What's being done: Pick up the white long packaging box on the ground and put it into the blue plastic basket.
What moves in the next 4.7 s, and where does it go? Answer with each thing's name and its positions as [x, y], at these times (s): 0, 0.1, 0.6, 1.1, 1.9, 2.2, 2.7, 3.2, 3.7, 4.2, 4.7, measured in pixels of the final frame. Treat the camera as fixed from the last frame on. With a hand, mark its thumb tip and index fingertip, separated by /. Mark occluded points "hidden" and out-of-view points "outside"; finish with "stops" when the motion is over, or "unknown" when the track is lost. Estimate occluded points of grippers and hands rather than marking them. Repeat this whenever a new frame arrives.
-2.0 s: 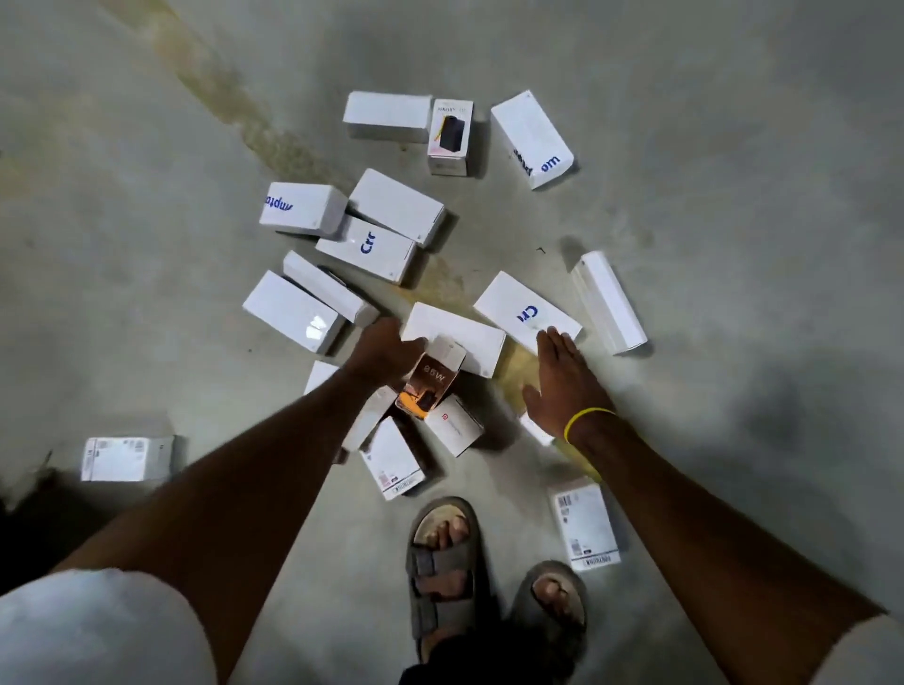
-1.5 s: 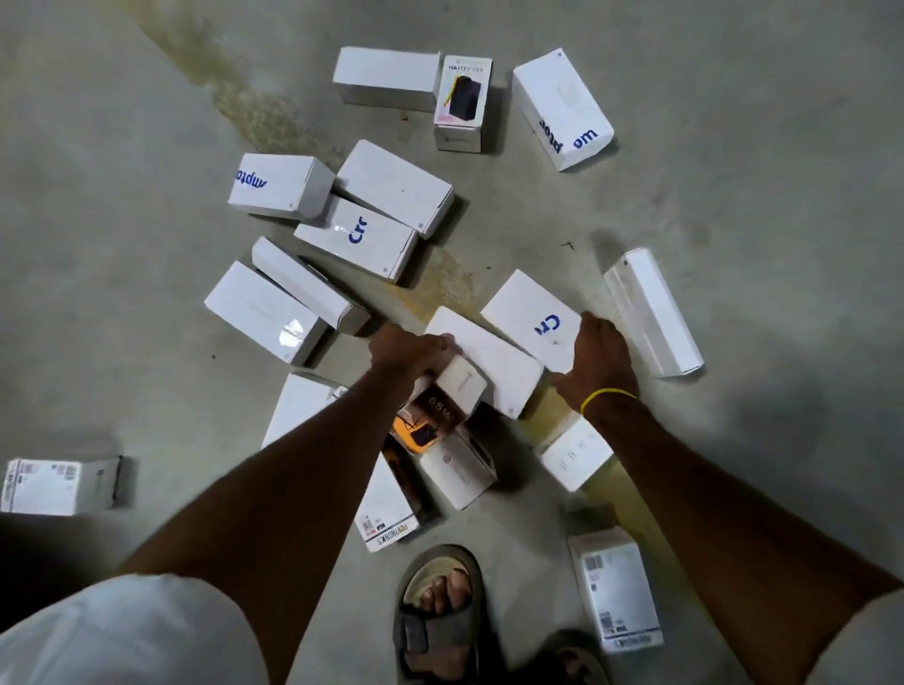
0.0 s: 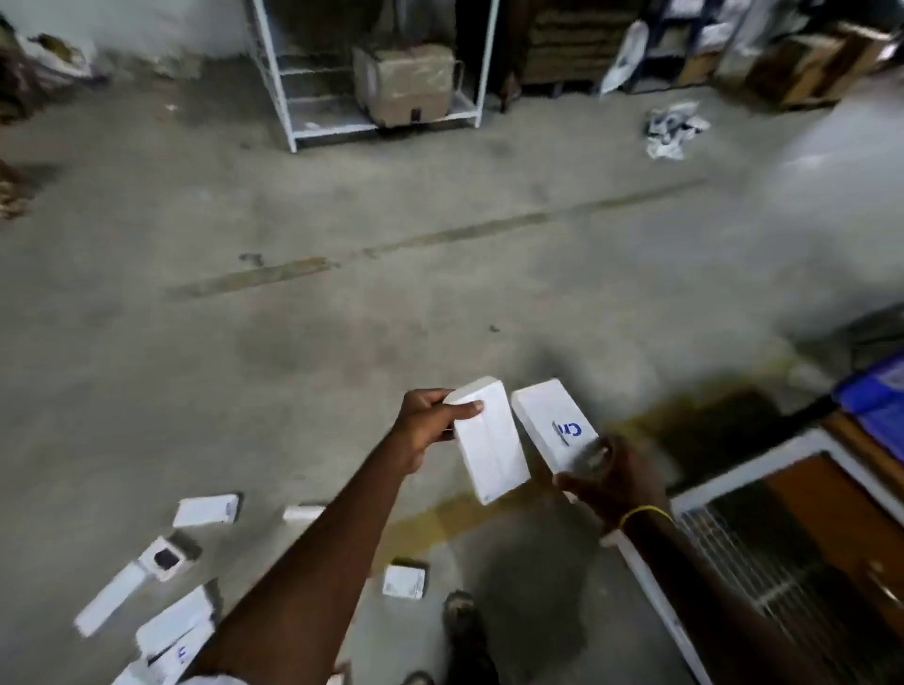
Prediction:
long white box: [487, 441] [575, 416] outside outside outside outside outside outside outside outside outside
long white box with blue lettering: [558, 429] [690, 420] hidden outside outside outside outside outside outside outside outside
left hand: [482, 412]/[475, 408] [579, 383]/[567, 376] outside outside outside outside outside outside outside outside outside
right hand: [556, 481]/[591, 454] [654, 468]/[701, 465] outside outside outside outside outside outside outside outside outside

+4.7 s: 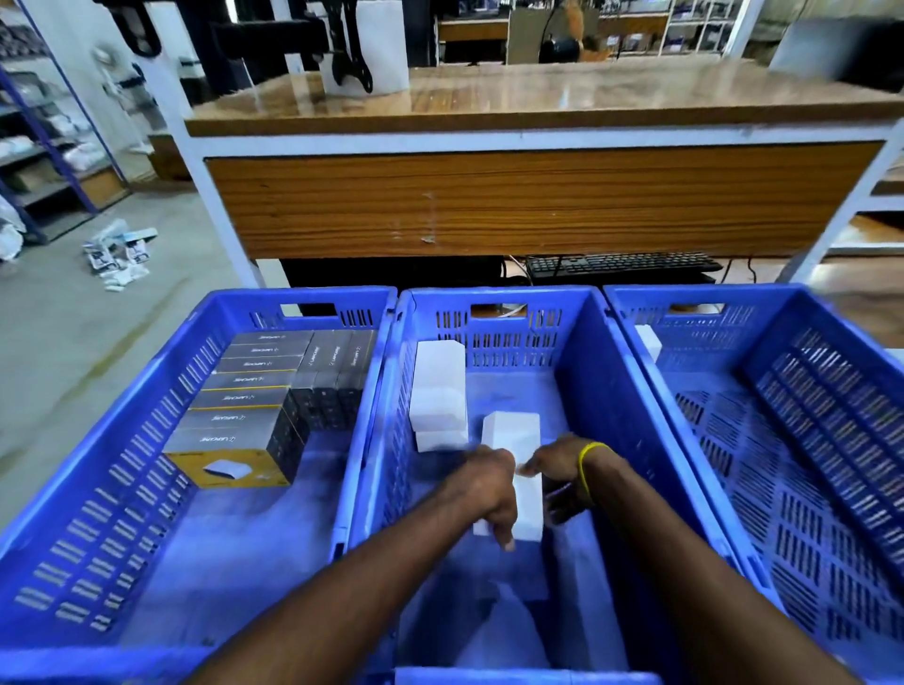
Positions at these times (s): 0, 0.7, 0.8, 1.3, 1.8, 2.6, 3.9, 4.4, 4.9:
long white box: [514, 476] [467, 355] [479, 364] [483, 337] [453, 358] [445, 358] hidden hidden hidden
left hand: [518, 545]/[494, 490] [447, 410]/[441, 333] [446, 416]/[458, 314] [492, 379]/[451, 339] [459, 425]/[446, 348] [433, 405]/[437, 350] unknown
right hand: [520, 480]/[534, 488] [471, 359]/[479, 364] [490, 361]/[489, 358] [525, 289]/[538, 302] [466, 366]/[469, 367] [467, 375]/[474, 356] unknown

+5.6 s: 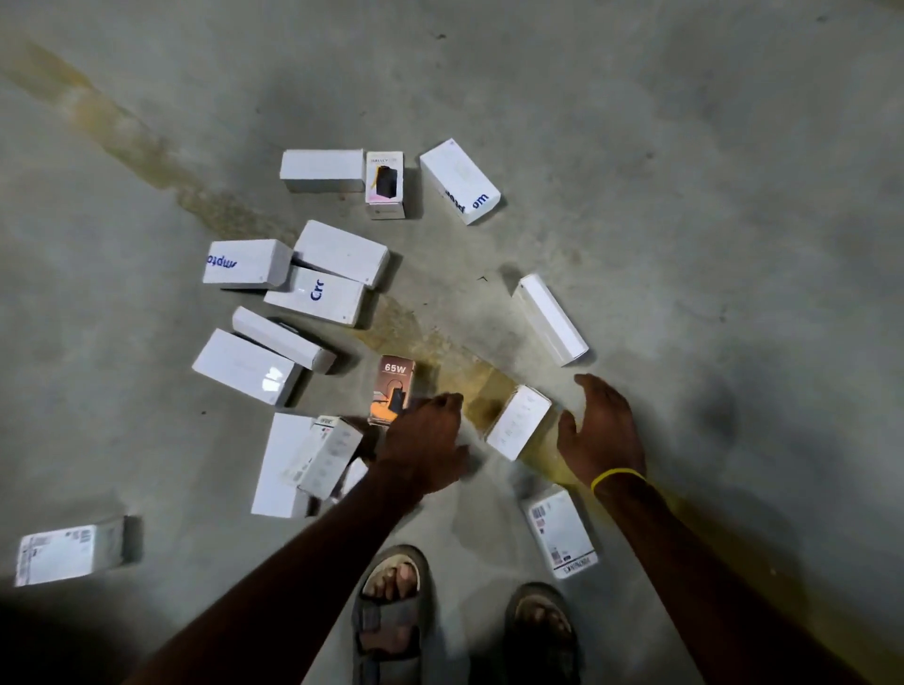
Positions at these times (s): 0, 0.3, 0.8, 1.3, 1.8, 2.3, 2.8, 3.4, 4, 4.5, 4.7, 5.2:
long white box: [551, 319] [545, 317] [453, 298] [356, 306] [487, 276] hidden hidden hidden hidden hidden hidden hidden
long white box: [284, 340] [284, 340] [284, 340] [282, 338] [392, 281] hidden hidden hidden hidden hidden hidden hidden
left hand: [470, 445]/[458, 399] [493, 374]/[481, 343] [368, 340]/[341, 317] [309, 334]/[290, 350] [402, 323]/[378, 332] unknown
right hand: [567, 420]/[578, 382] [555, 357]/[591, 320] [459, 332]/[478, 307] [369, 334]/[380, 300] [475, 318]/[510, 308] unknown

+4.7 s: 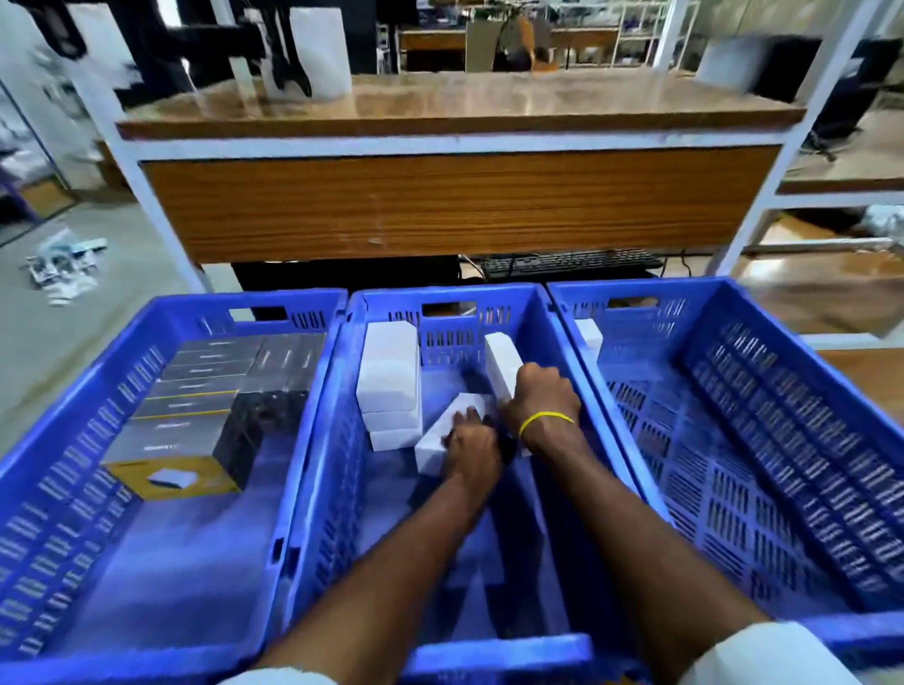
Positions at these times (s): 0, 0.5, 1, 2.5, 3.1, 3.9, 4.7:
long white box: [503, 370] [481, 388] [462, 415] [458, 377] [446, 363] [447, 362] [421, 413]
long white box: [451, 431] [458, 474] [458, 474] hidden hidden hidden hidden
left hand: [484, 440]/[476, 436] [459, 411]/[467, 416] [445, 405]/[441, 405] [470, 426]/[466, 395] [446, 410]/[432, 405] [447, 416]/[441, 394] [286, 427]/[263, 392]
right hand: [512, 404]/[531, 384] [516, 434]/[524, 400] [489, 435]/[495, 399] [471, 433]/[501, 402] [459, 415]/[469, 419] [460, 425]/[466, 416] [287, 425]/[326, 365]

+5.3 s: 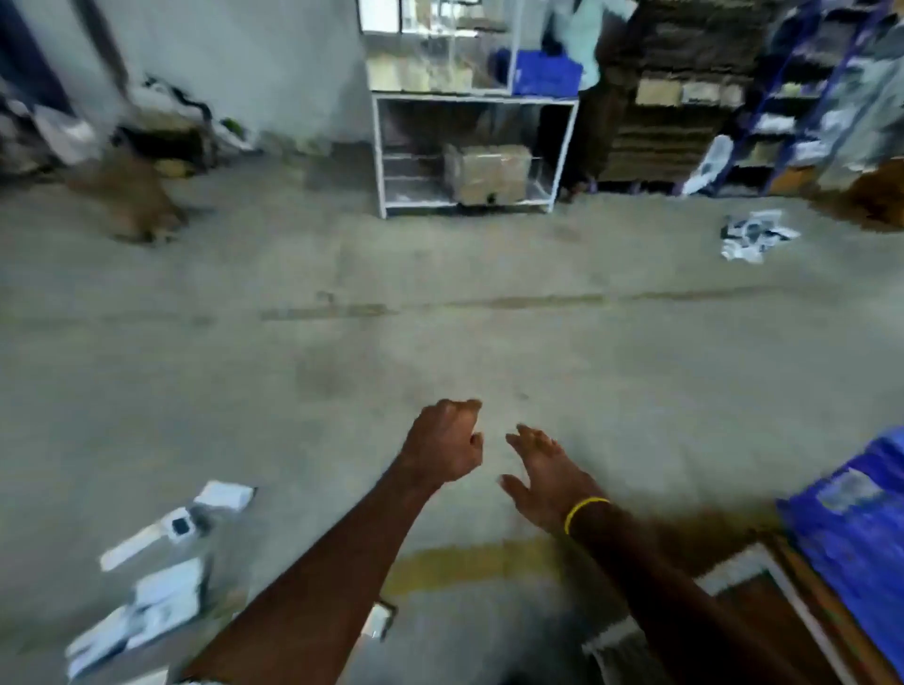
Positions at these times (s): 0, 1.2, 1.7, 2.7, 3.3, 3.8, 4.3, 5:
long white box with blue Crr lettering: [165, 616] [165, 616] [165, 616] [160, 612] [175, 596] [179, 588] [161, 525] [393, 382]
long white box: [169, 580] [169, 580] [169, 580] [161, 584] [179, 555] [186, 564] [181, 496] [426, 374]
left hand: [479, 437]/[474, 408] [192, 613]/[166, 609] [158, 577]/[135, 590] [178, 605]/[169, 630] [190, 587]/[188, 608] [198, 575]/[192, 596] [174, 538]/[174, 547] [394, 401]/[387, 409]
right hand: [503, 470]/[512, 425] [231, 579]/[215, 562] [195, 548]/[179, 538] [183, 581]/[185, 567] [200, 560]/[203, 535] [199, 568]/[211, 553] [200, 504]/[207, 492] [427, 396]/[443, 390]

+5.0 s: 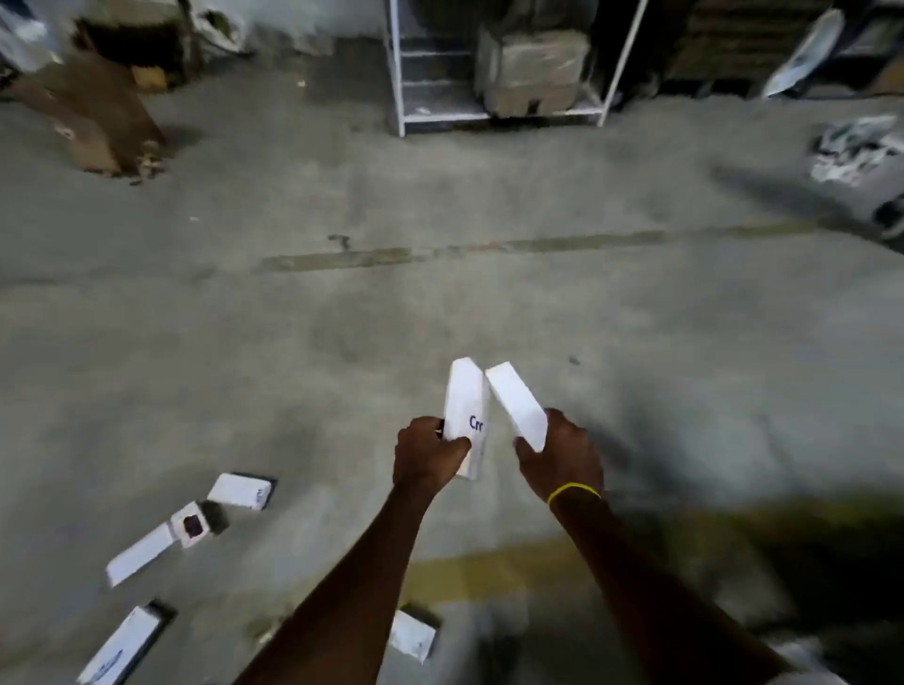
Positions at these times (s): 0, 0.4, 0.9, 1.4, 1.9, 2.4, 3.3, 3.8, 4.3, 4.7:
long white box with blue Crr lettering: [465, 415] outside hidden hidden hidden hidden hidden hidden hidden hidden
long white box: [517, 404] outside hidden hidden hidden hidden hidden hidden hidden hidden
left hand: [468, 445]/[456, 453] outside unknown
right hand: [519, 439]/[540, 424] outside unknown

